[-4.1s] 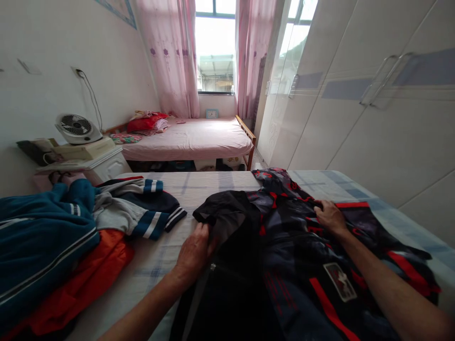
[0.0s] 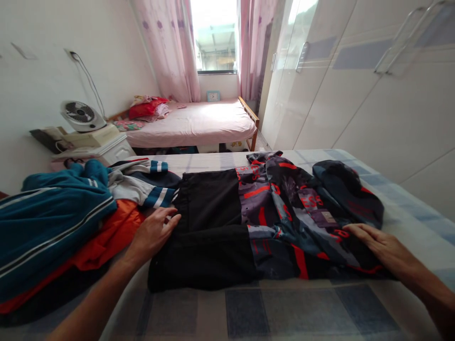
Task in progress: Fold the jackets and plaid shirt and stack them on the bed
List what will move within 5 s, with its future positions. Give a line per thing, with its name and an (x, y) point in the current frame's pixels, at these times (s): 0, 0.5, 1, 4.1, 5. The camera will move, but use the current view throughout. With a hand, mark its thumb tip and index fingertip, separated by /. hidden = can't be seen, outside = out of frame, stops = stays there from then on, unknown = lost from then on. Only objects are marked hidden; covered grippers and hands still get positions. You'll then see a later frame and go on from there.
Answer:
black and red patterned hooded jacket: (262, 224) (261, 223) (255, 223) (269, 209) (252, 218)
left hand: (181, 216)/(178, 215) (176, 193)/(176, 194) (193, 180)/(194, 182) (290, 160)/(288, 161) (190, 200)/(191, 201)
right hand: (349, 227)/(343, 231) (347, 226)/(339, 231) (350, 219)/(341, 225) (336, 238)/(331, 240) (339, 239)/(331, 238)

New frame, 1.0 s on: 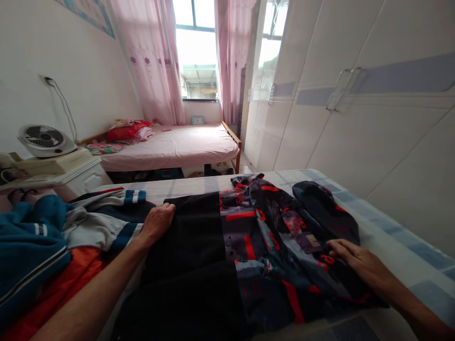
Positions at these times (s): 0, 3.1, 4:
black and red patterned hooded jacket: (242, 256) (255, 237) (239, 249)
left hand: (173, 211)/(174, 212) (270, 183)/(269, 184) (167, 240)/(170, 240)
right hand: (331, 242)/(325, 247) (323, 264)/(318, 266) (325, 265)/(318, 264)

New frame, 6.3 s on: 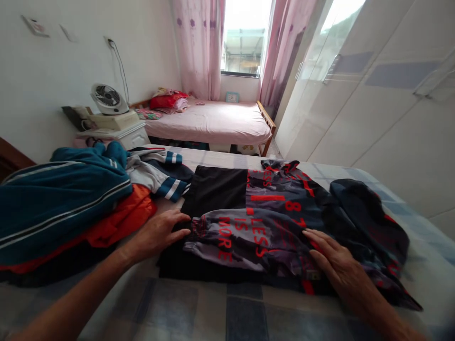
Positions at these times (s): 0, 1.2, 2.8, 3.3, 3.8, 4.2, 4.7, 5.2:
black and red patterned hooded jacket: (269, 227) (261, 222) (269, 234) (268, 236) (277, 234) (268, 238) (263, 231) (257, 231)
left hand: (190, 226)/(192, 220) (205, 165)/(207, 165) (208, 205)/(213, 197) (224, 226)/(232, 210) (249, 202)/(260, 188) (285, 224)/(303, 224) (252, 183)/(241, 185) (218, 191)/(213, 190)
right hand: (310, 250)/(300, 233) (306, 172)/(303, 174) (361, 202)/(354, 196) (316, 174)/(312, 175) (337, 260)/(309, 255) (349, 243)/(322, 223) (328, 200)/(323, 201) (320, 194)/(319, 198)

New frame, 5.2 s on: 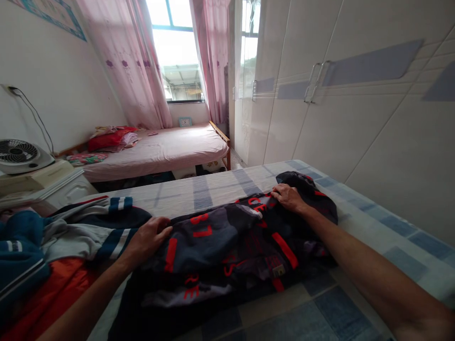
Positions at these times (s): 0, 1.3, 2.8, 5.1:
black and red patterned hooded jacket: (227, 251) (232, 246) (230, 253) (177, 275)
left hand: (176, 226)/(172, 226) (214, 267)/(219, 244) (255, 222)/(260, 221) outside
right hand: (272, 193)/(272, 195) (338, 170)/(333, 170) (306, 215)/(296, 214) (182, 206)/(188, 197)

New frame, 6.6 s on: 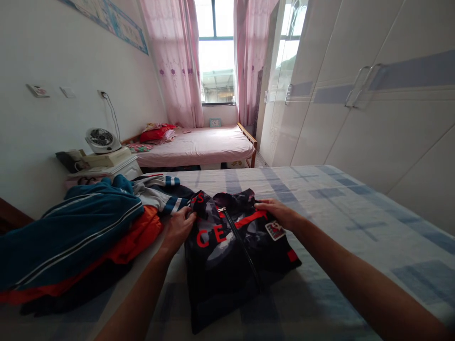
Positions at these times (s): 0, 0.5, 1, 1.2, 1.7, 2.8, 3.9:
black and red patterned hooded jacket: (237, 251) (238, 249) (243, 241) (244, 242) stops
left hand: (198, 212)/(197, 211) (191, 216)/(184, 212) (205, 198)/(203, 187) (226, 197)/(226, 186) (224, 209)/(216, 200) (223, 208)/(217, 196) (213, 204)/(211, 197)
right hand: (255, 205)/(253, 208) (255, 205)/(258, 208) (271, 198)/(273, 190) (254, 192)/(253, 181) (251, 204)/(251, 196) (232, 190)/(233, 191) (242, 181)/(243, 172)

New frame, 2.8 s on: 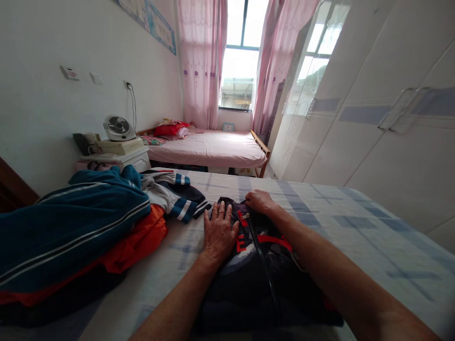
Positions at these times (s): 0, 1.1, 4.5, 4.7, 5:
black and red patterned hooded jacket: (262, 267) (261, 267) (348, 225) stops
left hand: (237, 221)/(231, 206) (226, 214)/(223, 206) (220, 240)/(218, 228) (220, 242)/(219, 230) (179, 223)/(183, 212)
right hand: (248, 201)/(248, 202) (263, 193)/(264, 184) unknown

